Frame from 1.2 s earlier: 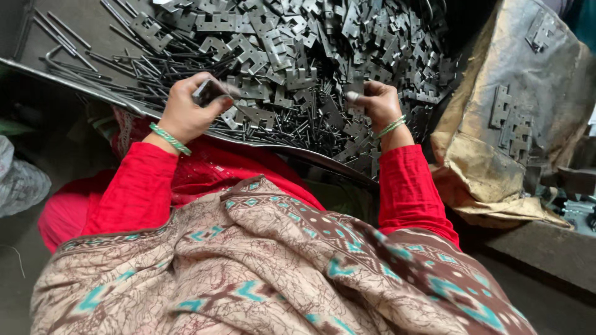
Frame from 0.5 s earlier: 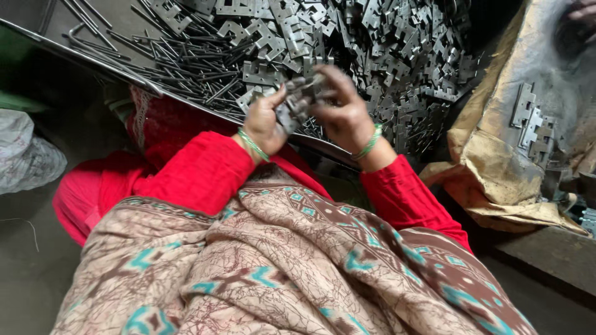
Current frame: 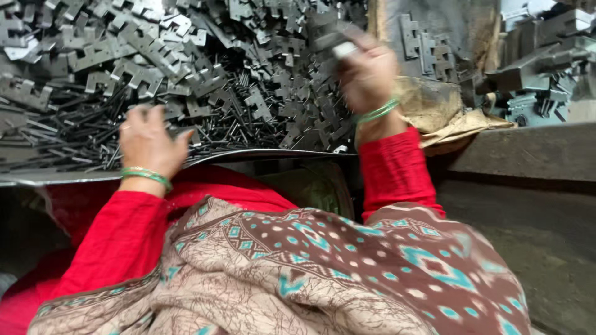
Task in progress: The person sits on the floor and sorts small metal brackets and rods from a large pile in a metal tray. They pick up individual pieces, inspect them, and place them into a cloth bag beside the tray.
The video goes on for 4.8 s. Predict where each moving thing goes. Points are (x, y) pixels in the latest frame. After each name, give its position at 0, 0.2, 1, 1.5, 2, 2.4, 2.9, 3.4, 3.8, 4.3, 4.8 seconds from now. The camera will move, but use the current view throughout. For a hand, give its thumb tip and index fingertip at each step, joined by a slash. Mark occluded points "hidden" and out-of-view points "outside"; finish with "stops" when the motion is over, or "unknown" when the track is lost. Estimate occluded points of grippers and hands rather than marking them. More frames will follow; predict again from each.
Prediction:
notched steel hinge plate: hidden (175, 105) (177, 127) (121, 86) (228, 94) (223, 114) (409, 32) (419, 59) stops
notched steel hinge plate: hidden hidden hidden (294, 94) (292, 93) (237, 106) (414, 29) (424, 58) stops
notched steel hinge plate: hidden hidden hidden hidden hidden hidden (164, 108) (171, 101) (156, 117) (138, 105) (133, 116)
notched steel hinge plate: hidden hidden hidden hidden hidden hidden hidden hidden hidden (289, 87) (244, 83)
left hand: (190, 135)/(160, 110) (186, 142)/(159, 121) (181, 128)/(176, 119) (134, 102)/(129, 66) (222, 102)/(226, 91) (218, 102)/(227, 98) (177, 149)/(140, 130) (183, 128)/(178, 114) (139, 110)/(124, 97) (160, 138)/(149, 132) (136, 97)/(142, 97)
right hand: (346, 56)/(344, 42) (488, 31)/(503, 22) (272, 109)/(258, 70) (287, 97)/(282, 91) (291, 86)/(286, 75) (246, 118)/(240, 79) (408, 44)/(410, 21) (382, 60)/(387, 39) (296, 94)/(287, 72) (282, 96)/(286, 84) (246, 84)/(242, 61)

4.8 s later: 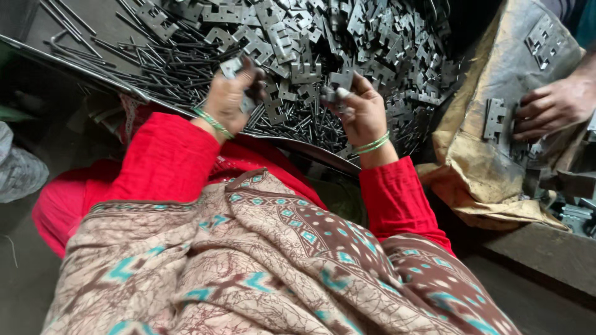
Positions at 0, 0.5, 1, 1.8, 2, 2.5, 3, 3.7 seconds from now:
notched steel hinge plate: (239, 78) (364, 90) (526, 128) (517, 132) stops
notched steel hinge plate: (339, 86) (370, 85) (536, 131) (522, 133) stops
notched steel hinge plate: hidden hidden (256, 81) (247, 53) (207, 37) (228, 53) (246, 67) (469, 89)
notched steel hinge plate: hidden hidden hidden (382, 75) (362, 93) (353, 107) (344, 89) (479, 82)
left hand: (252, 64)/(254, 66) (318, 107)/(306, 81) (255, 94)/(229, 64) (250, 62)/(252, 57) (188, 18)/(205, 14) (256, 104)/(255, 103) (270, 79)/(273, 71) (253, 101)/(247, 76)
right hand: (343, 87)/(347, 66) (378, 103)/(380, 82) (526, 131)/(527, 119) (380, 84)/(382, 68) (360, 97)/(365, 86) (347, 115)/(352, 108) (351, 94)/(350, 75) (474, 101)/(479, 88)

